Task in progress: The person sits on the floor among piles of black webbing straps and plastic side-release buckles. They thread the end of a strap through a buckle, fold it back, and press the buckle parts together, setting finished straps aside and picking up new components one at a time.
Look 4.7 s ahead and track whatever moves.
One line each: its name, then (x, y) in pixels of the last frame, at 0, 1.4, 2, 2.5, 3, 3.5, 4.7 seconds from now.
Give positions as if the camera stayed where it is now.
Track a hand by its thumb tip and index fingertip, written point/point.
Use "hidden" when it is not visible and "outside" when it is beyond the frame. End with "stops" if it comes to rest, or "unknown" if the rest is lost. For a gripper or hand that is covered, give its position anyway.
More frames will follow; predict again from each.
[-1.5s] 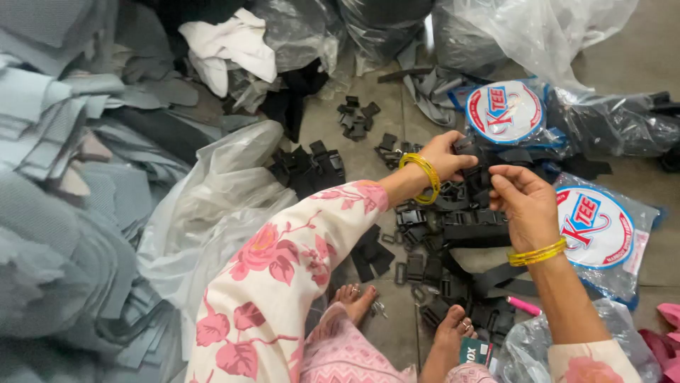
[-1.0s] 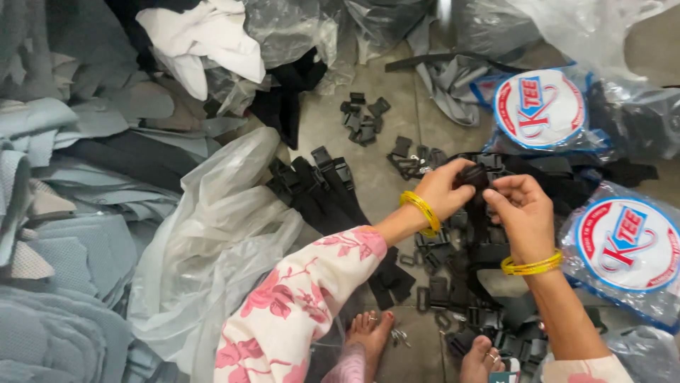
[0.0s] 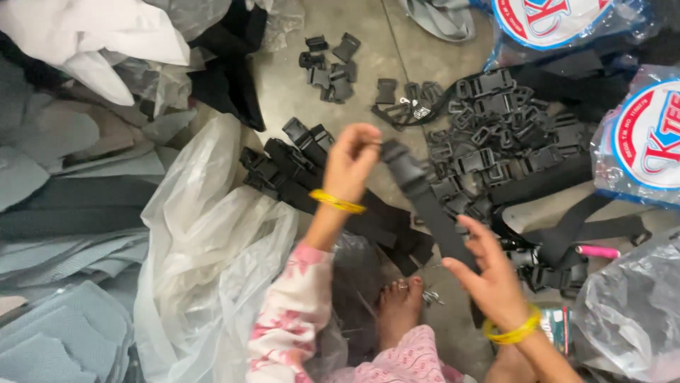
black webbing strap with buckle: (427, 204) (342, 207) (342, 207) (342, 207) (342, 207) (342, 207) hidden
black webbing strap: (568, 229) (564, 261) (575, 248) (552, 252) (538, 258) (542, 259) (513, 280)
black side-release buckle: hidden (471, 241) (475, 238) (498, 222) (512, 225) (512, 227) (495, 232)
left hand: (375, 146)/(376, 136) (457, 240)/(465, 224) (488, 253)/(480, 219) (483, 212)/(514, 203) (501, 226)/(506, 211) (503, 232)/(501, 209) (501, 245)/(495, 225)
right hand: (447, 264)/(461, 221) (587, 269)/(575, 232) (560, 251)/(548, 251) (544, 244)/(537, 232) (543, 245)/(545, 240) (553, 237)/(551, 229) (521, 273)/(521, 266)

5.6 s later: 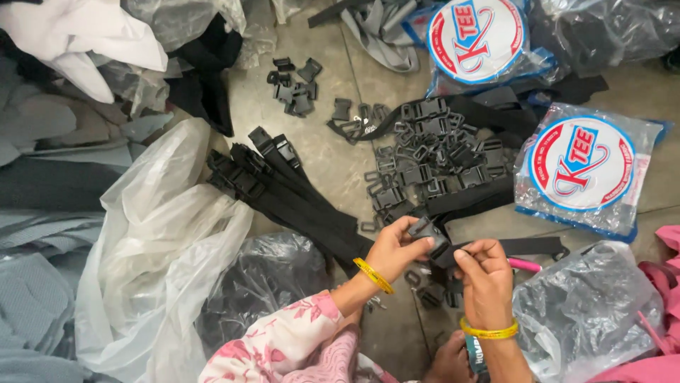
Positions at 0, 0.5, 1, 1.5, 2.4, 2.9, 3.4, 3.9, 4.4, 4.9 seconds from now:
black webbing strap: (452, 266) (441, 265) (441, 273) (443, 259) (292, 225) (280, 217) (280, 217) hidden hidden hidden
black side-release buckle: (429, 237) (429, 243) (433, 259) (437, 238) (240, 174) (227, 179) (227, 179) hidden hidden hidden
black webbing strap: (521, 247) (521, 247) (521, 247) (521, 247) (521, 247) (506, 226) (492, 254) (451, 260) (454, 264) (458, 271)
black side-release buckle: hidden hidden hidden hidden (380, 201) (380, 201) (402, 220) (425, 218) (446, 256) (448, 254)
left hand: (430, 243)/(429, 232) (428, 256)/(429, 236) (431, 263)/(431, 244) (424, 237)/(428, 223) (245, 183)/(234, 163) (379, 222)/(379, 211) (392, 225)/(402, 214) (412, 227)/(417, 218) (445, 257)/(450, 250) (442, 252)/(441, 243)
right hand: (459, 254)/(470, 248) (443, 256)/(455, 252) (424, 283)/(446, 249) (431, 272)/(460, 244) (426, 248)/(428, 242) (521, 252)/(532, 245) (526, 279)/(533, 271) (469, 269)/(475, 258) stops

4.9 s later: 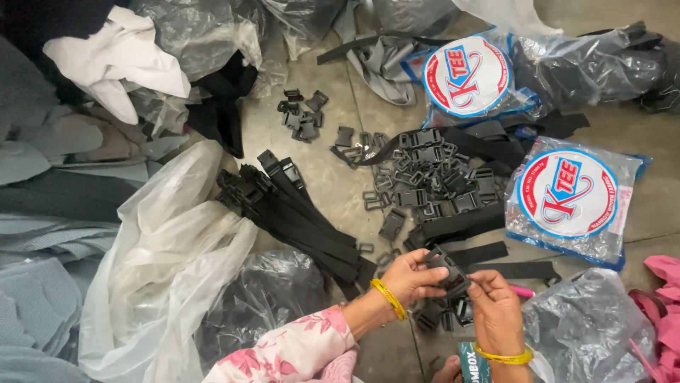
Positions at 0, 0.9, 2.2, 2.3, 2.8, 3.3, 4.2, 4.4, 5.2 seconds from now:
black webbing strap: (459, 293) (437, 291) (449, 296) (446, 295) (447, 299) (443, 298) (285, 251) (277, 238) (277, 238)
black side-release buckle: (446, 270) (431, 275) (431, 274) (429, 272) (435, 286) (429, 285) (220, 210) (217, 204) (217, 204)
black webbing strap: (465, 224) (465, 224) (465, 224) (465, 224) (465, 224) (465, 224) (465, 224) (463, 235) (454, 265)
black side-release buckle: (392, 223) (392, 223) (392, 223) (392, 223) (392, 223) (392, 223) (392, 223) (392, 223) (426, 249)
left hand: (441, 269)/(441, 261) (433, 285)/(430, 275) (435, 280)/(429, 269) (435, 279)/(430, 269) (423, 291)/(436, 277) (420, 278)/(418, 259) (212, 212)/(211, 196) (327, 213)/(327, 198) (409, 245)/(419, 242)
right hand: (469, 286)/(473, 276) (436, 307)/(430, 299) (456, 291)/(472, 291) (454, 289)/(470, 290) (448, 297)/(459, 297) (422, 298)/(439, 277) (415, 266)/(412, 256) (449, 231)/(448, 223) (459, 260)/(461, 255)

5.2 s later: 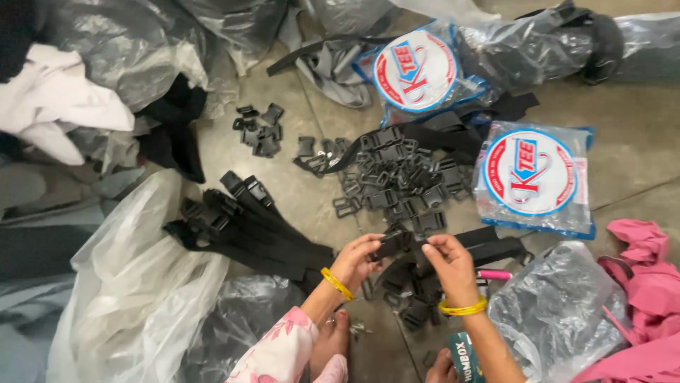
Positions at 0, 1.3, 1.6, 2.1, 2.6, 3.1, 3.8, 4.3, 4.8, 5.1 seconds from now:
black webbing strap: (422, 255) (401, 276) (401, 276) (391, 276) (390, 268) (401, 277) (396, 291) (388, 281) (286, 266) (241, 267)
black side-release buckle: (391, 245) (385, 253) (385, 258) (380, 255) (388, 259) (380, 257) (385, 278) (377, 269) (227, 226) (159, 237)
left hand: (375, 243)/(384, 238) (386, 252)/(382, 245) (385, 254)/(384, 248) (388, 258)/(385, 249) (393, 272)/(390, 251) (392, 265)/(386, 252) (385, 280)/(392, 267) (379, 262)/(377, 243) (224, 227)/(221, 221) (136, 242)/(136, 234)
right hand: (425, 250)/(426, 245) (403, 274)/(406, 254) (405, 273)/(407, 252) (395, 276)/(393, 266) (392, 283)/(393, 279) (412, 277)/(422, 270) (404, 285)/(414, 280) (380, 281)/(392, 258) (341, 316)/(336, 287) (336, 329)/(326, 312)

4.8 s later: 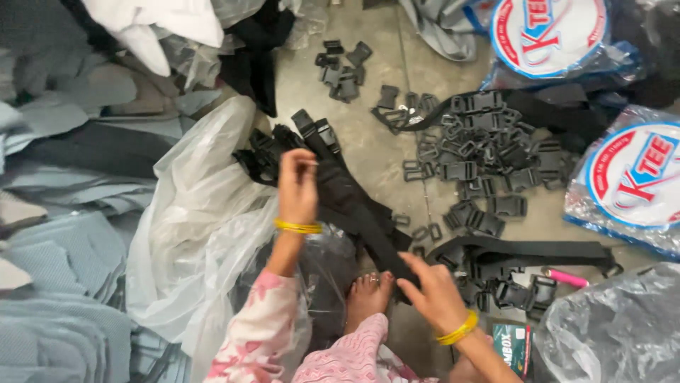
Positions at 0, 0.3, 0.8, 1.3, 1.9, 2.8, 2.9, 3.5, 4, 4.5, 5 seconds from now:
black webbing strap: (367, 221) (314, 207) (317, 194) stops
black side-release buckle: (321, 165) (249, 158) (254, 152) stops
black webbing strap: (499, 248) (499, 248) (512, 258) (546, 270) (510, 271) (514, 277) (526, 279) (502, 286) (478, 282) (491, 283) (481, 267)
black side-release buckle: (459, 215) (459, 215) (459, 215) (479, 233) (487, 263) (481, 237) (489, 239) (488, 262) (481, 261) (477, 256) (471, 246)
left hand: (311, 164)/(309, 157) (227, 157)/(228, 149) (419, 202)/(422, 191) (463, 236)/(458, 220) (481, 263)/(480, 266) (484, 251)/(482, 215) (486, 251)/(479, 221) (484, 268)/(488, 244) (481, 264)/(481, 256) (476, 256)/(475, 247) (474, 252)/(469, 244)
right hand: (401, 284)/(404, 255) (391, 294)/(385, 275) (500, 258)/(501, 252) (548, 269)/(554, 261) (512, 267)/(512, 259) (514, 267)/(514, 258) (532, 267)/(531, 258) (513, 274)/(507, 268) (500, 280)/(502, 272) (498, 275)/(505, 256) (487, 274)/(490, 264)

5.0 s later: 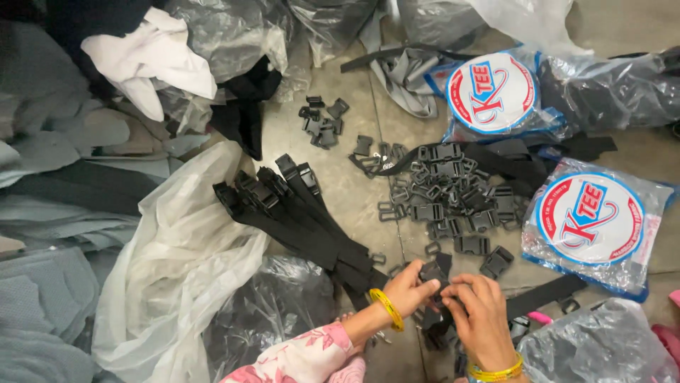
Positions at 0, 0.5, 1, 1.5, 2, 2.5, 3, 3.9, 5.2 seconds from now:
black webbing strap: (441, 293) (449, 279) (447, 296) (440, 306) (445, 299) (369, 263) (300, 225) stops
black side-release buckle: (433, 277) (443, 289) (434, 278) (435, 292) (439, 286) (326, 225) (235, 196) stops
black webbing strap: (542, 295) (542, 295) (542, 295) (542, 295) (542, 295) (542, 295) (542, 295) (529, 291) (469, 299)
black side-release buckle: (471, 245) (471, 245) (471, 245) (471, 245) (471, 245) (471, 245) (471, 245) (487, 256) (456, 279)
left hand: (436, 281)/(432, 275) (439, 304)/(441, 282) (441, 286)/(436, 272) (425, 298)/(436, 282) (416, 278)/(416, 259) (315, 226)/(320, 216) (221, 204)/(214, 185) (473, 260)/(482, 249) (456, 281)/(452, 271)
right hand: (448, 300)/(449, 290) (444, 312)/(446, 308) (460, 296)/(473, 293) (445, 304)/(454, 303) (426, 298)/(451, 281) (393, 310)/(406, 275) (444, 292)/(450, 294) (527, 309)/(529, 292) (475, 305)/(474, 291)

